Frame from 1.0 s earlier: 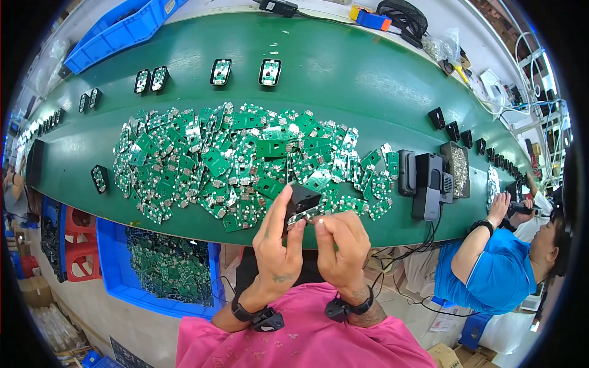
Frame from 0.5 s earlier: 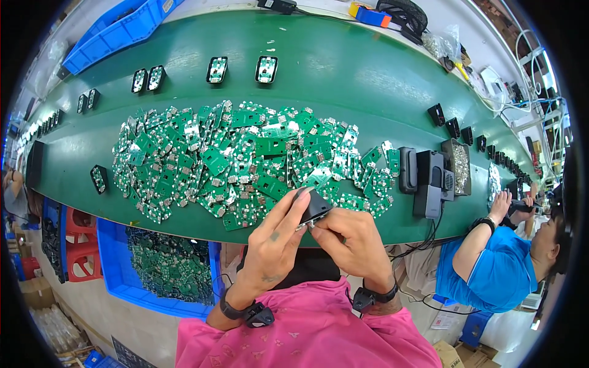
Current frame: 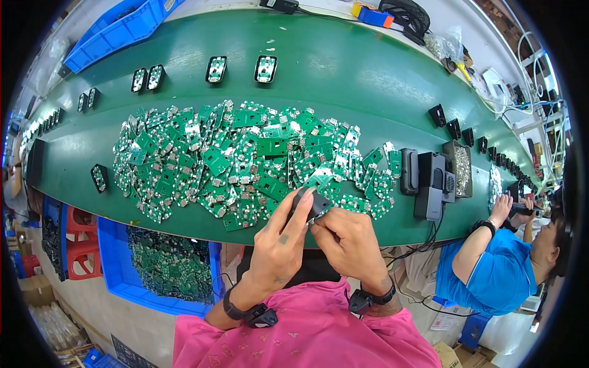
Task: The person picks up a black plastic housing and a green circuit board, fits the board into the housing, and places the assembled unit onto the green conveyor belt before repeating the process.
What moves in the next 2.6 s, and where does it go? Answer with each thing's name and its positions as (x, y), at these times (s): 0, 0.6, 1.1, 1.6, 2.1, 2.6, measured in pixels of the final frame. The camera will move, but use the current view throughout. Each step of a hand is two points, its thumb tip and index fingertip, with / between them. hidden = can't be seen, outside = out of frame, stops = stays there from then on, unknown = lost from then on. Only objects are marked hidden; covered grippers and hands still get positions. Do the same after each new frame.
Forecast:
black plastic housing: (315, 204) (300, 201) (304, 212) (313, 199) (299, 210) (297, 209)
green circuit board: (315, 219) (309, 209) (321, 215) (311, 214) (299, 213) (297, 211)
left hand: (303, 224)/(312, 193) (296, 221)/(292, 181) (306, 231)/(305, 193) (290, 220)/(303, 193) (293, 223)/(291, 193) (293, 206)/(291, 189)
right hand: (316, 229)/(320, 229) (318, 209)/(318, 211) (322, 215)/(325, 225) (316, 230)/(319, 240) (308, 221)/(313, 231) (305, 221)/(308, 192)

